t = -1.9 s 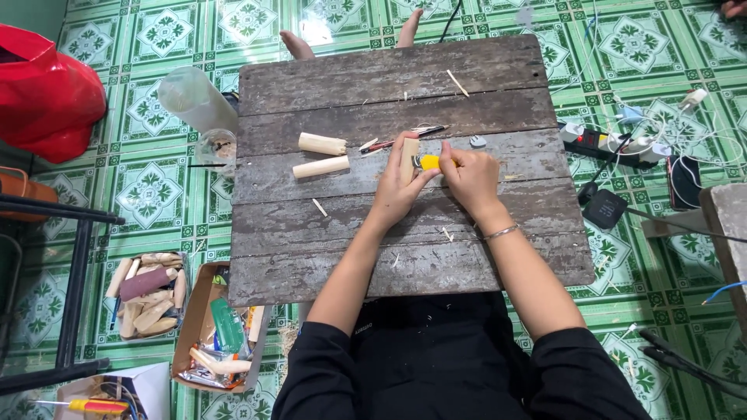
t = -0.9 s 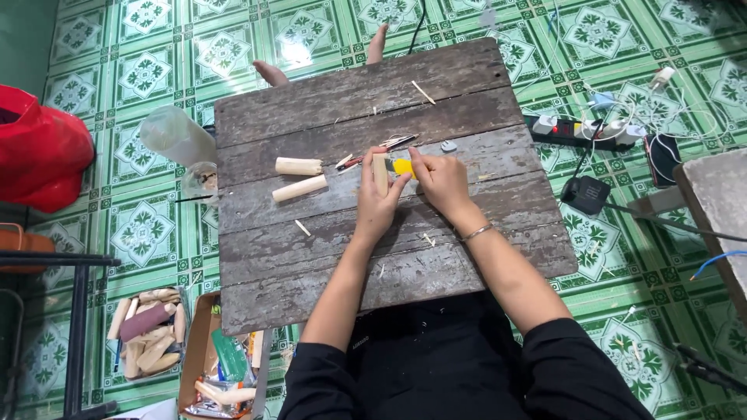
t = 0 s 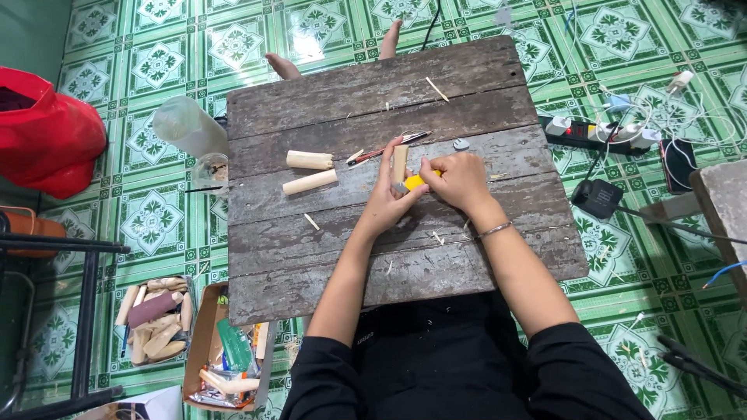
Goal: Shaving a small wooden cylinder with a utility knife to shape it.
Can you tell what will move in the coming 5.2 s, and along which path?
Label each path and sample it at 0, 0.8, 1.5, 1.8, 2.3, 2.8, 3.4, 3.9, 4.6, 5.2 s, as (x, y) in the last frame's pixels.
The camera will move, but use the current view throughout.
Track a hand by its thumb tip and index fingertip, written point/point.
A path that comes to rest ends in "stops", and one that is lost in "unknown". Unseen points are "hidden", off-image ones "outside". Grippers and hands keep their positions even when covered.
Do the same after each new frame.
yellow utility knife: (417, 181) (415, 173) (417, 170) (417, 167) (420, 171) (421, 160) (421, 169) (420, 164) (420, 156) (423, 169)
left hand: (428, 183)/(396, 128) (421, 182)/(397, 141) (424, 177)/(398, 140) (422, 173)/(395, 139) (426, 179)/(400, 140) (423, 172)/(400, 143) (428, 179)/(406, 144) (424, 173)/(401, 142) (423, 167)/(398, 141) (432, 182)/(404, 149)
right hand: (423, 162)/(441, 182) (430, 154)/(442, 182) (426, 151)/(442, 177) (423, 149)/(442, 176) (425, 151)/(443, 178) (428, 144)/(442, 177) (427, 147)/(444, 177) (427, 144)/(443, 178) (429, 141)/(437, 177) (430, 147)/(443, 176)

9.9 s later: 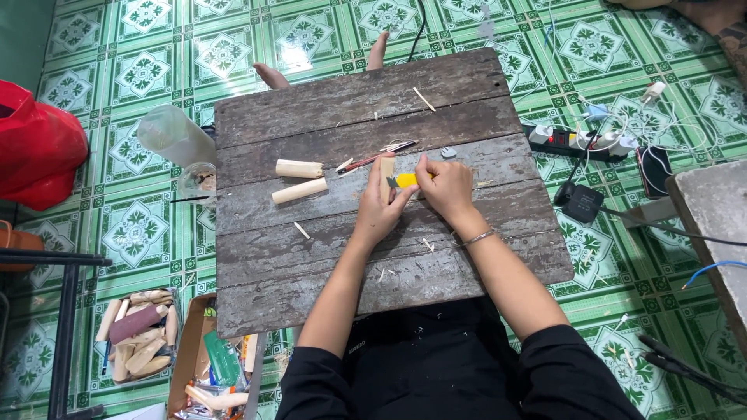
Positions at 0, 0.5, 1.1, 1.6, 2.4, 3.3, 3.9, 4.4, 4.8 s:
right hand: (422, 158)/(425, 188) (416, 159)/(426, 185) (410, 168)/(428, 187) (415, 161)/(433, 187) stops

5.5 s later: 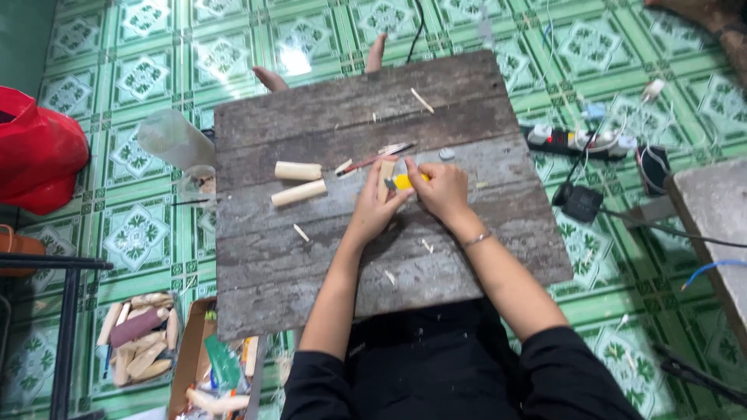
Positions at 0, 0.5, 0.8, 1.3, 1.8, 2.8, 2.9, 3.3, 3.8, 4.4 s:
small wooden cylinder: (385, 180) (362, 174) (363, 173) (361, 173) (364, 174) (367, 172) (370, 174) (366, 175) (371, 176) (365, 174)
left hand: (414, 192)/(393, 158) (386, 182)/(368, 146) (386, 183)/(369, 151) (388, 181)/(369, 150) (392, 183)/(367, 145) (394, 183)/(373, 152) stops
right hand: (406, 162)/(426, 189) (395, 195)/(391, 170) (393, 189)/(388, 170) (391, 189)/(386, 169) (394, 187)/(393, 167) (392, 190)/(393, 172) (394, 190)/(394, 172) (394, 185)/(393, 166) (401, 191)/(397, 173) (396, 190)/(391, 169)

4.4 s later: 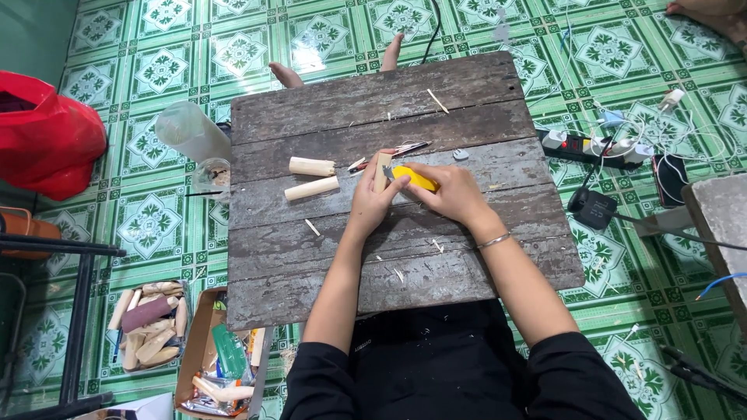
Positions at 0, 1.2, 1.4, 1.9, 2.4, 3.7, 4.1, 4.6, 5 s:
left hand: (411, 178)/(396, 149) (406, 178)/(396, 153) (404, 174)/(394, 151) (408, 176)/(393, 146) (409, 176)/(388, 145) (402, 170)/(381, 148) (409, 171)/(381, 146) (418, 188)/(399, 147) (421, 185)/(398, 149)
right hand: (412, 189)/(408, 167) (414, 186)/(410, 165) (411, 184)/(409, 163) (414, 185)/(414, 165) (414, 174)/(417, 157) (409, 177)/(408, 168) (408, 173)/(417, 167) (423, 167)/(435, 189) (426, 163)/(436, 188)

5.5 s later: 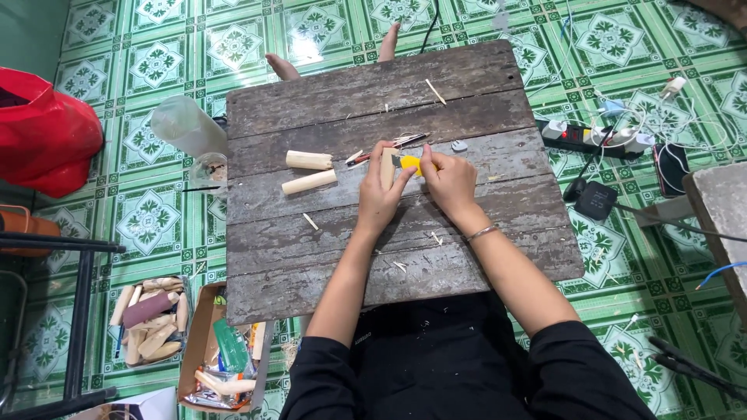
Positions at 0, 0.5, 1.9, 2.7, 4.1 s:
left hand: (417, 169)/(391, 142) (418, 167)/(392, 145) (414, 167)/(391, 151) (422, 184)/(399, 149) (421, 185)/(400, 147)

